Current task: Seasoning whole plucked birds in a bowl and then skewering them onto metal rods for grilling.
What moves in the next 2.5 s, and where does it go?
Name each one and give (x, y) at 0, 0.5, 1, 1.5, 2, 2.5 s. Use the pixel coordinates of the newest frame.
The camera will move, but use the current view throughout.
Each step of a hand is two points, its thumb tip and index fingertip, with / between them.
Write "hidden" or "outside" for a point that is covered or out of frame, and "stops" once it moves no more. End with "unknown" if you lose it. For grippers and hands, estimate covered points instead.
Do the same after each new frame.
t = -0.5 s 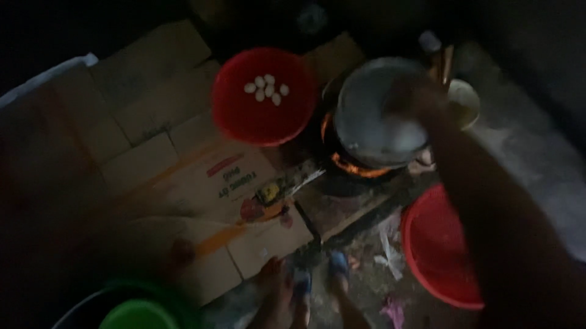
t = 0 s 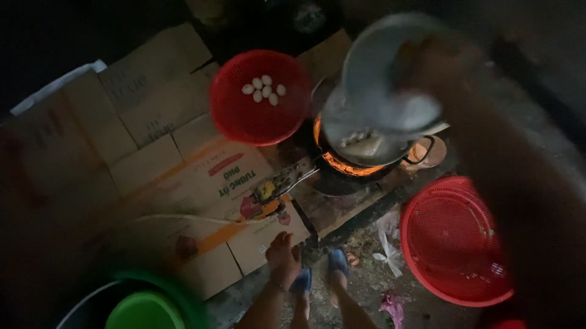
round metal pot lid: (403, 73) (349, 188) (349, 188) hidden hidden hidden
left hand: (296, 247)/(290, 233) (304, 303)/(299, 298) outside unknown
right hand: (396, 98)/(406, 48) (382, 217)/(380, 177) outside unknown

